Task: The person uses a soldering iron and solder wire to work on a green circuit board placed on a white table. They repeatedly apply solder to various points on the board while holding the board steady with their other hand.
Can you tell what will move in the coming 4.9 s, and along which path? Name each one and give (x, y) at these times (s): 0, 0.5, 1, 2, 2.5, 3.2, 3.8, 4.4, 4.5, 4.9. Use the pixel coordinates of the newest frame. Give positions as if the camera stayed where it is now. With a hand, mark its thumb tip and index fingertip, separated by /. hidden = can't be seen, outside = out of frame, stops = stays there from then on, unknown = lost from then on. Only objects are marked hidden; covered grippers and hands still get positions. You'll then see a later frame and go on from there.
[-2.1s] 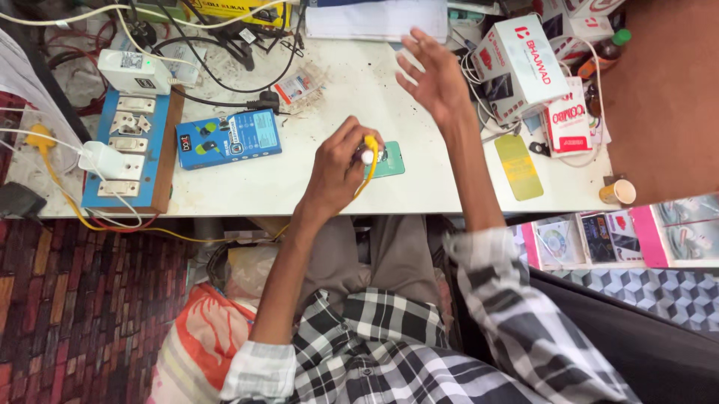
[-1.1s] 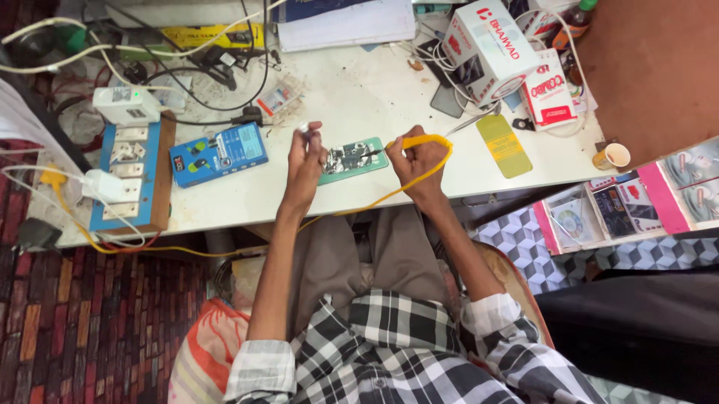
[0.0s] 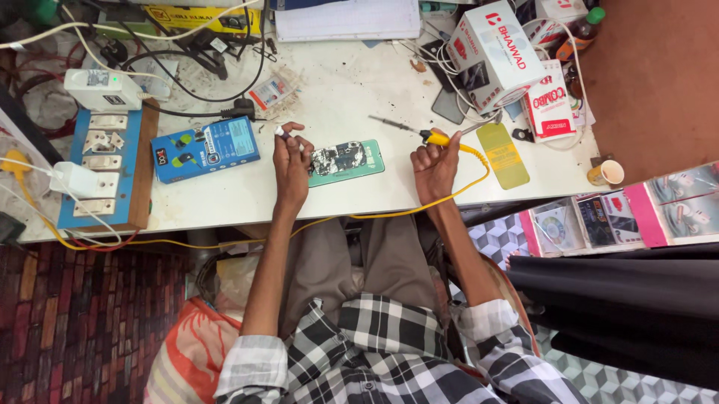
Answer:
yellow soldering iron: (436, 138) (433, 141) (443, 134) (424, 176) (433, 165) (435, 169) (430, 174) (438, 166) (430, 172) (432, 173)
purple screwdriver with white cap: (285, 137) (292, 131) (304, 131) (297, 138) (294, 133) (292, 128) (291, 131) (292, 137) stops
left hand: (290, 135)/(303, 130) (291, 129)/(306, 117) (304, 130)/(321, 130) (300, 137)/(313, 136) (302, 131)/(311, 126) (300, 128)/(309, 122) (298, 132)/(306, 127) (300, 136)/(308, 136) stops
right hand: (461, 133)/(436, 133) (455, 134)/(434, 138) (459, 139)/(441, 130) (411, 170)/(415, 158) (423, 156)/(418, 158) (422, 158)/(420, 165) (417, 161)/(418, 170) (436, 157)/(425, 162) (425, 160)/(420, 160) (417, 159)/(419, 163)

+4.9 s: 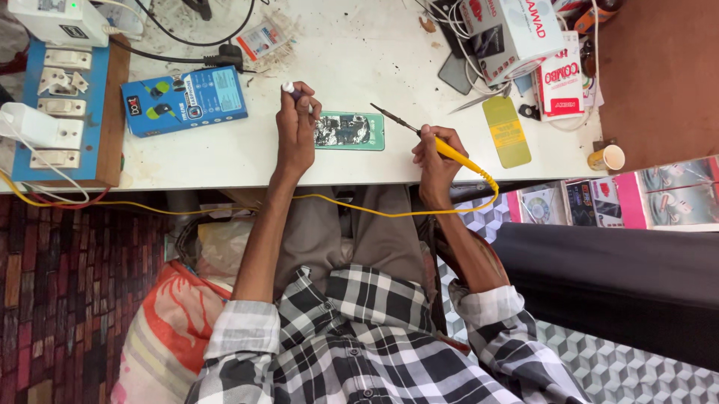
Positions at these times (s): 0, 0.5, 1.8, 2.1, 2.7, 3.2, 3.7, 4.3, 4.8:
left hand: (304, 94)/(311, 95) (306, 91)/(313, 98) (311, 93)/(316, 92) (312, 98)/(311, 83) (310, 105)/(302, 81) (307, 113)/(303, 80) (308, 102)/(301, 80) (307, 104)/(299, 86) (296, 91)/(292, 76)
right hand: (425, 129)/(426, 132) (429, 126)/(439, 141) (427, 135)/(435, 135) (426, 143)/(432, 133) (435, 125)/(432, 138) (432, 126)/(433, 138) (429, 126)/(432, 139) (427, 123)/(431, 136) (422, 124)/(430, 136)

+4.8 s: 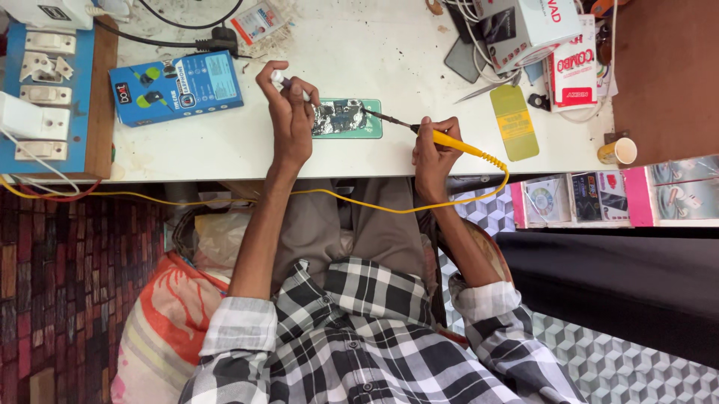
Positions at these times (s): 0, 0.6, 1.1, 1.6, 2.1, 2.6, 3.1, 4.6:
yellow soldering iron: (439, 137) (437, 136) (437, 125) (441, 133) (440, 143) (436, 145) (433, 148) (456, 130)
right hand: (426, 118)/(434, 131) (426, 117)/(434, 132) (433, 116)/(427, 114) (429, 116)/(435, 126) (426, 125)/(437, 136) (421, 126)/(433, 138) (418, 130)/(431, 142) (453, 120)/(446, 118)

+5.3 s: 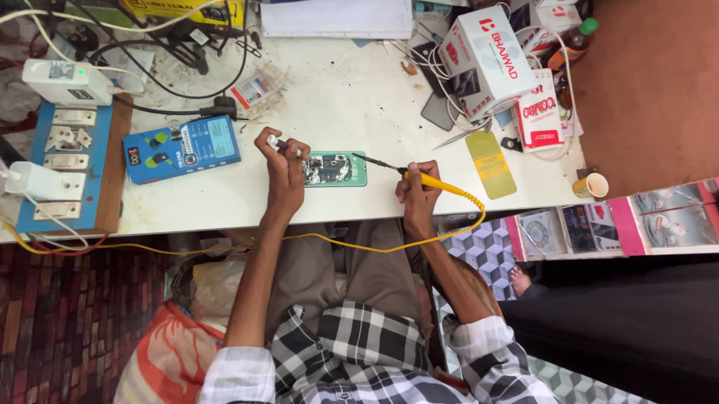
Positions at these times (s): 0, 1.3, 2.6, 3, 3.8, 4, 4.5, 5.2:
yellow soldering iron: (424, 178) (415, 182) (412, 188) (411, 186) (414, 177) (409, 177) (412, 180) (415, 179)
right hand: (414, 166)/(415, 174) (401, 169)/(408, 179) (397, 172)/(406, 182) (397, 172)/(406, 182) (400, 170)/(406, 170) (395, 174)/(403, 168) (402, 168)/(406, 171) (402, 165)/(410, 175)

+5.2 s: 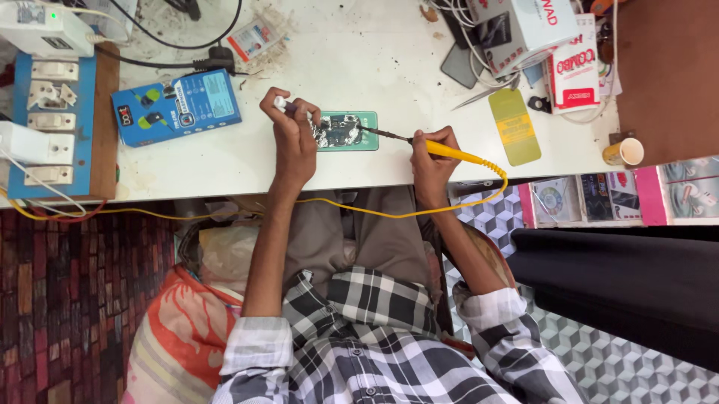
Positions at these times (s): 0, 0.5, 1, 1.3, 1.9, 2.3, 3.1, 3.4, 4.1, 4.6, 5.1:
purple screwdriver with white cap: (291, 109) (312, 93) (308, 92) (308, 95) (307, 97) (307, 99) (310, 99) (309, 100) (305, 97) (305, 96) (323, 107)
left hand: (301, 105)/(293, 96) (321, 90)/(312, 76) (320, 89)/(309, 76) (320, 94)/(311, 80) (316, 96)/(309, 84) (316, 96)/(309, 83) (318, 97)/(312, 83) (318, 99)/(312, 85) (314, 95)/(307, 82) (315, 96)/(307, 84) (324, 103)/(317, 93)

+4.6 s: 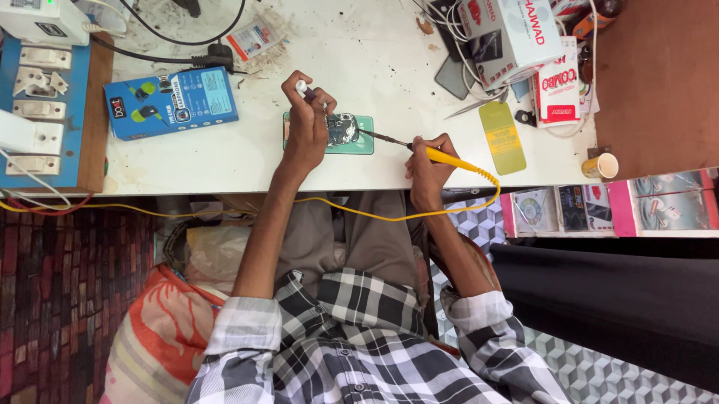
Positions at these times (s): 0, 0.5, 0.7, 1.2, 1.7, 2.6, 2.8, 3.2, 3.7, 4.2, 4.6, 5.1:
yellow soldering iron: (431, 154) (430, 149) (440, 145) (440, 145) (431, 144) (424, 150) (426, 148) (430, 149) (440, 143) (441, 149) (434, 149) (454, 154)
purple screwdriver with white cap: (309, 94) (326, 106) (286, 110) hidden hidden (308, 164) (306, 163) (317, 143) hidden hidden hidden hidden
black and white phone circuit board: (335, 129) (336, 122) (336, 124) (347, 121) (348, 125) (309, 129) (320, 119) (313, 124) (315, 125) (315, 125) (314, 124) (334, 110)
green rectangular card: (334, 135) (335, 131) (341, 131) (341, 131) (341, 131) (341, 131) (341, 131) (341, 131) (339, 136) (333, 133) (324, 147) (337, 136)
left hand: (319, 94)/(312, 83) (328, 102)/(322, 91) (303, 100)/(294, 89) (332, 124)/(336, 95) (348, 115)/(334, 102) (296, 131)/(296, 139) (296, 134)/(302, 141) (322, 138)/(314, 129) (316, 148)/(325, 124) (360, 171)/(374, 150) (310, 163)/(300, 126) (321, 140)/(337, 105)
right hand: (416, 138)/(427, 150) (419, 135)/(425, 135) (427, 135)/(430, 129) (432, 139)/(432, 123) (427, 137)/(427, 121) (413, 143)/(416, 126) (417, 143)/(419, 127) (424, 142)/(426, 127) (429, 137)/(430, 123) (432, 139)/(433, 125) (425, 142)/(425, 127) (445, 148)/(449, 131)

